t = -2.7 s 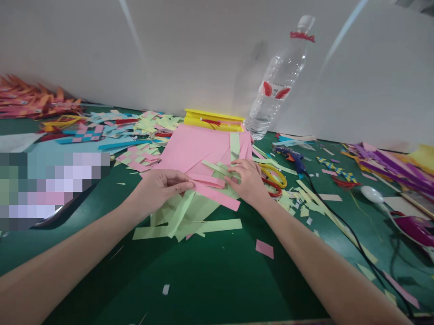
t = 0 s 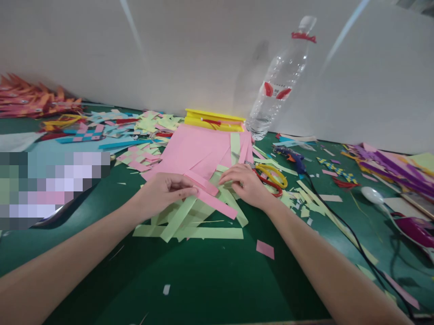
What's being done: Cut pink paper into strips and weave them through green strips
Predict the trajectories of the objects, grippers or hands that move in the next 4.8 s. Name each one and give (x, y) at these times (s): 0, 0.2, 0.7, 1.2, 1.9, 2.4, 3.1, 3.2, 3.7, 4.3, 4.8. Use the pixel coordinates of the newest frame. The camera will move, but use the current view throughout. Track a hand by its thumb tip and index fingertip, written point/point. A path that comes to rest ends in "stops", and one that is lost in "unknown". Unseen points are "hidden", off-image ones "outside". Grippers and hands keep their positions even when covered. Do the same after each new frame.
pink and green paper strip weave: (195, 195) (196, 195) (196, 195) (196, 195) (197, 200) (198, 204) (198, 201) (198, 201) stops
folded light green paper strip: (233, 204) (234, 205) (233, 189) (241, 177) (228, 179) (228, 181) (231, 184) (231, 186) (230, 188) (221, 204) (211, 223)
left hand: (200, 191)/(198, 195) (200, 191)/(198, 196) (200, 191)/(198, 196) (200, 192)/(199, 196) (202, 196)/(200, 200) (201, 201)/(200, 205) (201, 199)/(198, 202) (200, 198)/(199, 202) (200, 197)/(198, 201) stops
right hand: (233, 182)/(220, 188) (222, 191)/(222, 187) (230, 180)/(219, 181) (240, 155)/(236, 160) (228, 165)/(229, 170) (221, 170)/(225, 172) (223, 172)/(227, 170) (226, 170)/(230, 169) (231, 171)/(233, 167) (223, 178)/(222, 177) (208, 191)/(205, 190)

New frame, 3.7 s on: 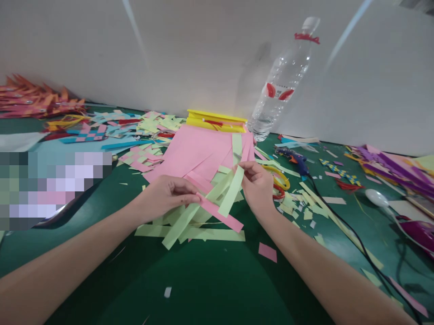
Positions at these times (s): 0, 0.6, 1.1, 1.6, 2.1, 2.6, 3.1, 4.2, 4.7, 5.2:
pink and green paper strip weave: (199, 201) (199, 199) (199, 198) (194, 189) (190, 186) (190, 185) (189, 187) (201, 194) (201, 194) (203, 196)
folded light green paper strip: (232, 190) (224, 205) (214, 224) (203, 197) (201, 185) (200, 193) (198, 197) (209, 216) (209, 216) (213, 221)
left hand: (202, 199)/(201, 202) (203, 195)/(201, 199) (203, 195)/(203, 200) (197, 180)/(194, 186) (193, 172)/(190, 177) (191, 170)/(187, 179) (192, 171)/(182, 182) (205, 183)/(197, 194) (206, 188)/(207, 188) (207, 191)/(208, 187)
right hand: (233, 172)/(236, 168) (226, 180)/(224, 178) (211, 192)/(208, 191) (214, 179)/(209, 174) (206, 186)/(197, 195) (198, 201)/(202, 205) (202, 195)/(202, 193) (206, 192)/(208, 186) (209, 185)/(208, 189) (208, 187)/(210, 195)

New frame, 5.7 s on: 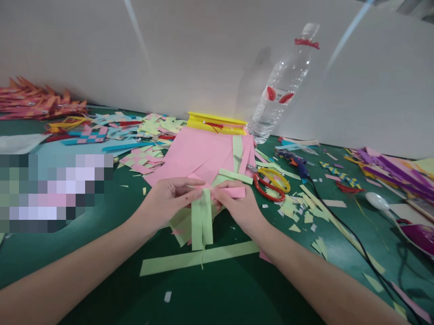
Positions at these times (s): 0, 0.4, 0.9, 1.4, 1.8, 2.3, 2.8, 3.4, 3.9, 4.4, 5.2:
pink and green paper strip weave: (201, 197) (202, 197) (194, 192) (191, 187) (189, 187) (191, 191) stops
folded light green paper strip: (207, 217) (206, 221) (196, 209) (185, 206) (182, 206) (180, 213) (184, 216) stops
folded light green paper strip: (235, 175) (235, 175) (234, 175) (234, 169) (236, 164) (236, 181) (237, 188) (237, 191) (236, 194) stops
left hand: (205, 192)/(206, 187) (206, 193)/(208, 190) (195, 181)/(197, 180) (188, 176)/(194, 174) (186, 178)/(192, 176) (194, 181)/(194, 185) (197, 184)/(197, 185) stops
right hand: (210, 190)/(213, 198) (210, 189)/(213, 199) (238, 179)/(234, 171) (236, 171)/(233, 166) (238, 166)/(232, 163) (240, 168)/(235, 165) (237, 172)/(232, 170) (235, 173)/(232, 173) (235, 175)/(234, 172) stops

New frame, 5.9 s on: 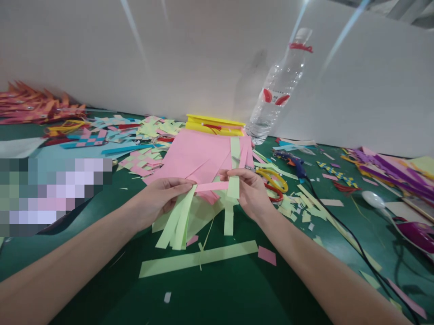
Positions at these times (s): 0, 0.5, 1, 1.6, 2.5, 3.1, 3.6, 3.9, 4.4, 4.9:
pink and green paper strip weave: (191, 194) (191, 195) (191, 194) (190, 194) (190, 194) (196, 201) stops
folded light green paper strip: (182, 218) (181, 218) (182, 219) (180, 218) (177, 219) (192, 227) (192, 233) (193, 233) (195, 229) (196, 229)
folded light green paper strip: (232, 195) (232, 195) (230, 197) (230, 198) (226, 197) (215, 210) (212, 207) (211, 214) (222, 214) (221, 211)
left hand: (196, 186)/(196, 188) (195, 185)/(196, 187) (196, 186)/(196, 188) (192, 185)/(194, 185) (193, 186)/(194, 187) (202, 189)/(200, 194) (205, 193)/(204, 198) (206, 193)/(205, 200) (203, 193)/(201, 196) (203, 193)/(201, 197)
right hand: (232, 177)/(231, 173) (231, 178)/(230, 174) (231, 179)/(228, 176) (230, 178)/(227, 177) (230, 184)/(224, 176) (214, 197)/(212, 188) (211, 200)/(216, 192) (213, 202)/(214, 196) (212, 199)/(213, 193) (207, 200)/(207, 173)

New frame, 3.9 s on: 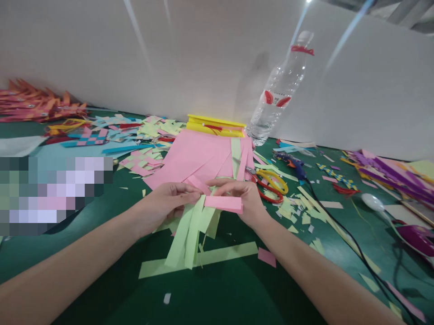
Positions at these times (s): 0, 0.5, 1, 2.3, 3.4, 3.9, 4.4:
pink and green paper strip weave: (199, 205) (199, 204) (200, 203) (196, 193) stops
folded light green paper strip: (193, 234) (195, 230) (196, 230) (197, 210) (195, 205) stops
folded light green paper strip: (212, 215) (222, 215) (222, 212) (216, 209) (217, 198) (212, 198) (211, 205)
left hand: (207, 194)/(206, 200) (204, 194)/(202, 197) (204, 194)/(202, 198) (197, 180)/(196, 182) (192, 175)/(190, 178) (191, 175)/(191, 176) (193, 177)/(193, 180)
right hand: (214, 203)/(216, 197) (213, 200)/(214, 194) (208, 200)/(208, 174) (213, 190)/(207, 191) (212, 192)/(208, 187) (214, 185)/(204, 191) (207, 194)/(205, 199)

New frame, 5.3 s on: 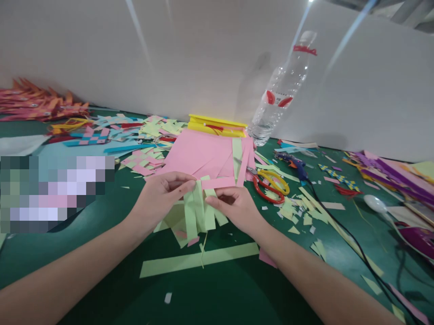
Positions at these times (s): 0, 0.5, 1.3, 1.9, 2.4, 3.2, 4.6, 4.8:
folded light green paper strip: (200, 207) (200, 210) (198, 198) (199, 199) (198, 200) (197, 203) (201, 218) (201, 214)
folded light green paper strip: (213, 209) (213, 212) (210, 198) (210, 199) (210, 200) (208, 206) (210, 216) (211, 214)
left hand: (198, 182)/(197, 183) (199, 183)/(200, 184) (192, 175)/(191, 176) (194, 176)/(192, 177) (193, 177)/(191, 178) (192, 175)/(192, 178) (204, 189)/(200, 189) (203, 185)/(202, 185)
right hand: (204, 200)/(208, 207) (206, 196)/(203, 208) (212, 185)/(208, 190) (208, 192)/(208, 199) (206, 197)/(210, 198) (202, 206)/(208, 204) (209, 191)/(203, 196) (210, 188)/(208, 193)

